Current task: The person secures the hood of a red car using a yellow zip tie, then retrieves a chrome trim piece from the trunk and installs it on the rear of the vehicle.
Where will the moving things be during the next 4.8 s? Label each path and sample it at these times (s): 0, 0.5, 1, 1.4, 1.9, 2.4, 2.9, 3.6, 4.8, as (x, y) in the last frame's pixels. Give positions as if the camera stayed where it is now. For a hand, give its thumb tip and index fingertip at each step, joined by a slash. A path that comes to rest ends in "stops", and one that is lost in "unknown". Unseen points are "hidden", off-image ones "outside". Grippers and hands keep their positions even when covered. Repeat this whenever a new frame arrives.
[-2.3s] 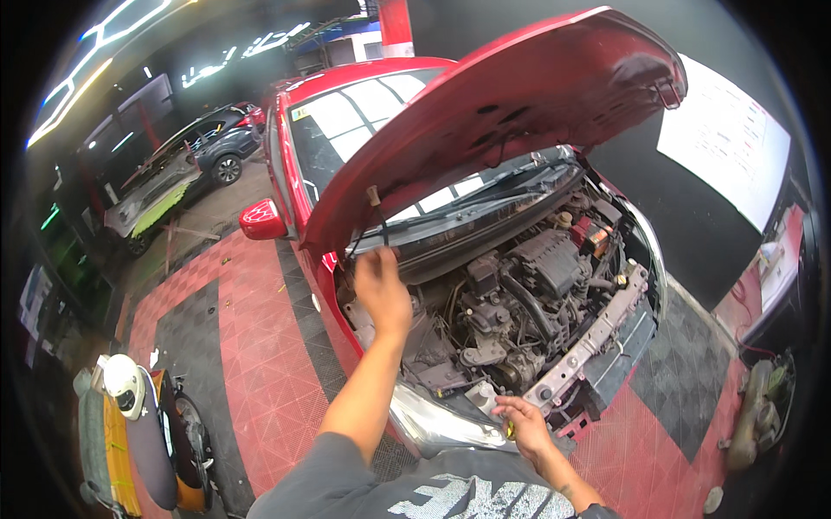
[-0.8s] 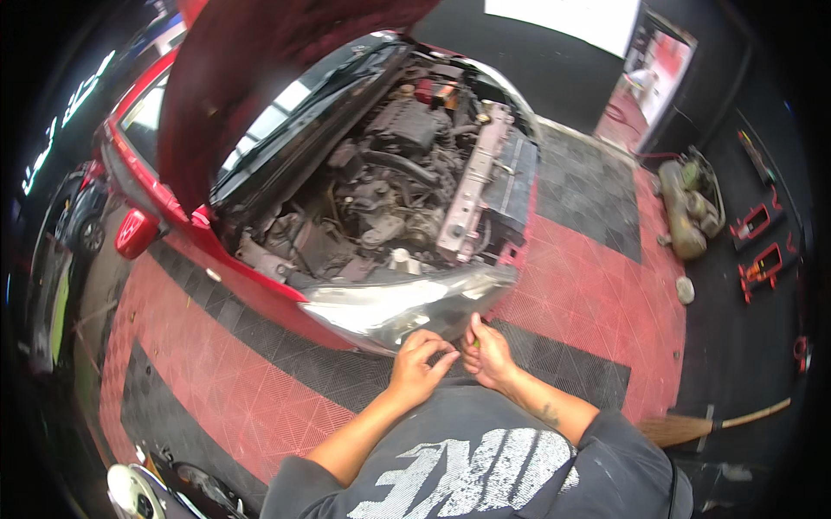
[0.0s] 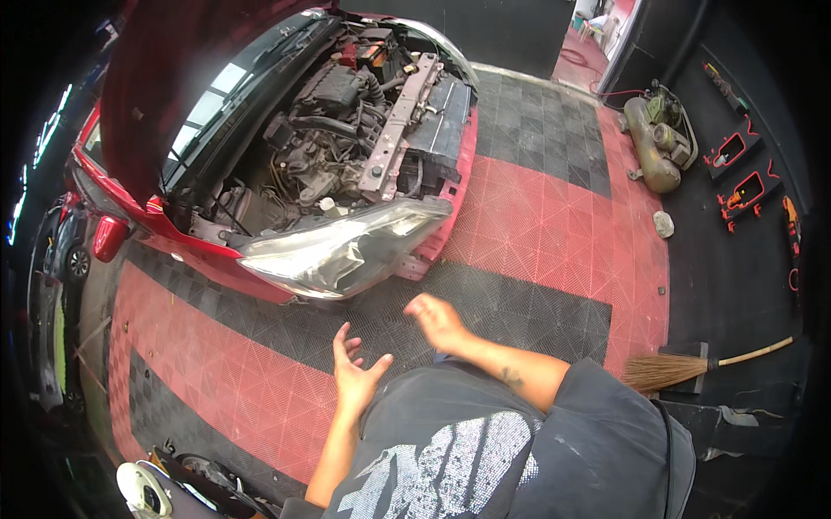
left hand: (385, 359)/(347, 328) (303, 452)/(295, 447) (302, 467)/(302, 466) (282, 474)/(283, 474) (214, 445)/(222, 447) (120, 413)/(125, 417) (55, 379)/(58, 377) (47, 320)/(50, 317) (85, 309)/(87, 310)
right hand: (414, 307)/(411, 318) (495, 379)/(500, 373) (440, 416)/(457, 414) (397, 420)/(413, 413) (225, 363)/(244, 359) (88, 356)/(100, 352) (130, 332)/(137, 322) (130, 308)/(135, 303) (86, 256)/(88, 253)

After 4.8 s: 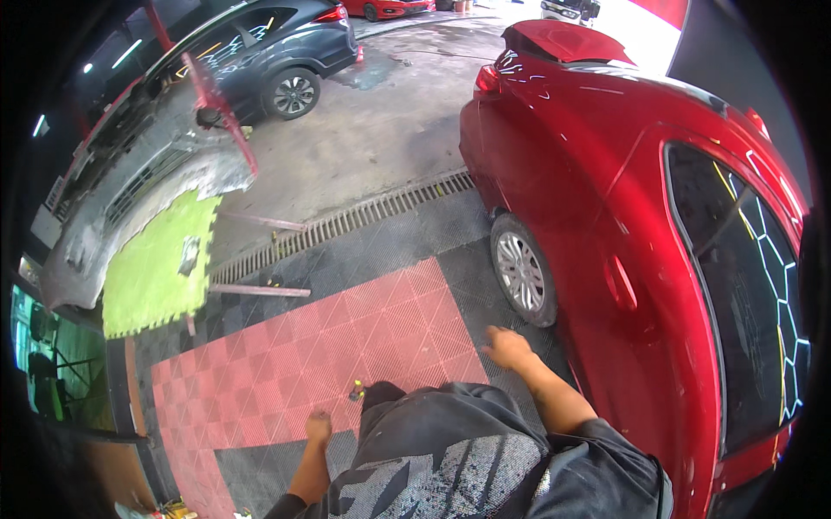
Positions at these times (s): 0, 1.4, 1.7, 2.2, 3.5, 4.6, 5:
red car trunk lid: (569, 42) (569, 42) (569, 42) (569, 42) (569, 42) (599, 65) (607, 58)
left hand: (330, 416)/(332, 416) (355, 152)/(352, 155) (360, 104)/(358, 108) (420, 47)/(419, 49) (493, 56)/(492, 58) (545, 69)/(546, 72) (589, 54)/(590, 57)
right hand: (484, 349)/(490, 337) (432, 124)/(436, 130) (432, 104)/(435, 110) (437, 101)/(438, 107) (491, 63)/(488, 66) (540, 34)/(541, 38) (545, 14)/(547, 16)

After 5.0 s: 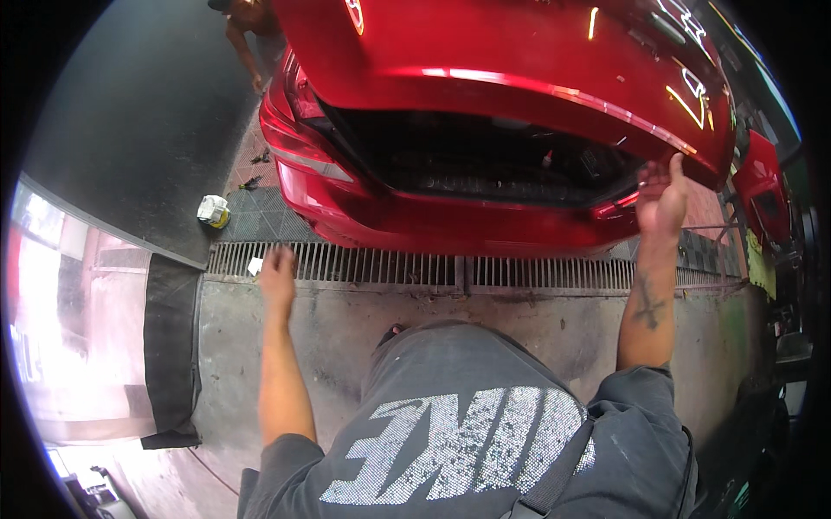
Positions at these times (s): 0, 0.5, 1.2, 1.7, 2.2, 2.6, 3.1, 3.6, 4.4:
red car trunk lid: (513, 54) (664, 35) hidden hidden hidden hidden hidden hidden hidden
long chrome trim piece: hidden hidden (492, 166) (492, 166) (492, 171) (515, 146) (536, 156) (587, 199) (598, 235)
left hand: (287, 258)/(289, 257) outside (361, 18)/(346, 10) (349, 66)/(337, 63) (353, 68)/(341, 67) (363, 52)/(351, 50) outside outside (430, 249)/(428, 248)
right hand: (672, 156)/(665, 151) (729, 81)/(716, 69) (577, 156)/(576, 159) (532, 173)/(533, 160) (533, 174)/(529, 169) (530, 150)/(534, 150) (593, 200)/(597, 204) (620, 300)/(615, 310) (618, 354)/(611, 359)

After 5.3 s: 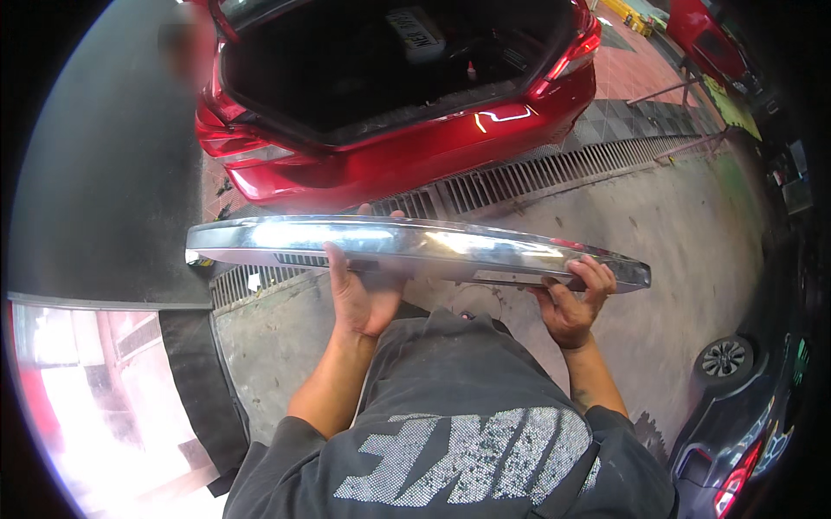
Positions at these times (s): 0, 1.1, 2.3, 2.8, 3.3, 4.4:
long chrome trim piece: (418, 248) (391, 223) (534, 247) (488, 206) (395, 222) (353, 279)
left hand: (321, 241)/(372, 204) (385, 297)/(392, 226) (560, 241)/(528, 178) (446, 167)/(432, 186) (344, 199)/(379, 208) (319, 268)/(331, 261)
right hand: (535, 287)/(552, 286) (377, 313)/(421, 231) (465, 335)/(466, 266) (440, 311)/(464, 270) (426, 320)/(464, 261) (400, 344)/(419, 295)

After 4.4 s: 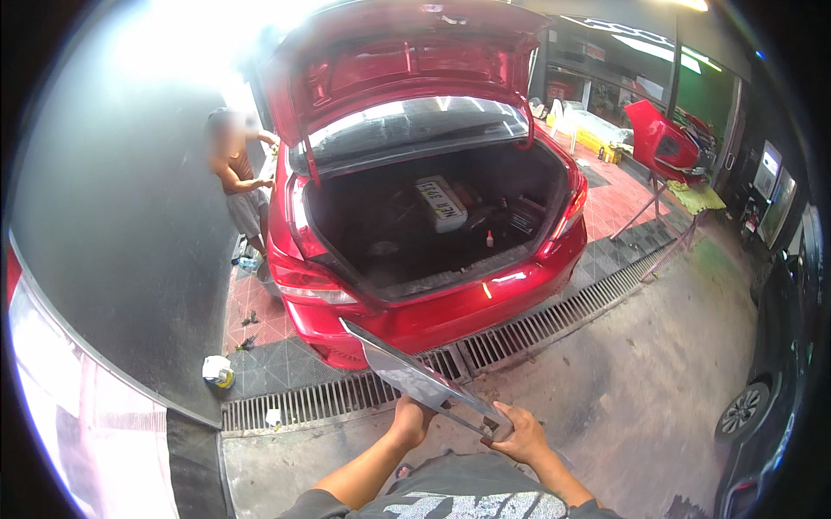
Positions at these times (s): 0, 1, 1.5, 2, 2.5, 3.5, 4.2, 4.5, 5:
long chrome trim piece: (448, 396) (435, 389) (435, 390) (434, 405) (440, 407) (433, 415) (428, 414) stops
left hand: (429, 384)/(439, 379) (409, 385)/(423, 376) (408, 376)/(421, 369) (413, 388)/(422, 385) (408, 392)/(425, 386) (407, 394)/(419, 394) (410, 401)/(416, 397) stops
right hand: (484, 443)/(497, 404) (475, 437)/(486, 400) (479, 434)/(487, 395) (483, 442)/(487, 403) (485, 443)/(490, 404) (483, 451)/(485, 411) stops

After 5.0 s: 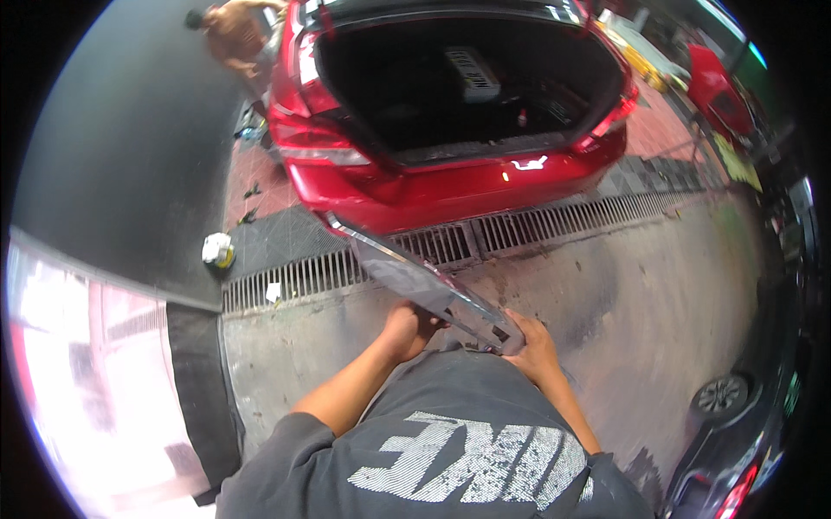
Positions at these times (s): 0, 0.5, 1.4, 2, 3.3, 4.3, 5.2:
long chrome trim piece: (448, 301) (528, 266) (650, 305) (640, 308) (625, 302) (621, 307) (620, 308)
left hand: (426, 291)/(443, 286) (415, 282)/(437, 290) (491, 308)/(481, 304) (484, 315)/(476, 305) (476, 323)/(460, 321) (470, 319)/(456, 321) (468, 329)/(458, 327)
right hand: (496, 357)/(509, 310) (524, 334)/(543, 303) (639, 314)/(648, 265) (618, 308)/(633, 274) (609, 309)/(615, 276) (603, 310)/(610, 279) (598, 314)/(605, 282)

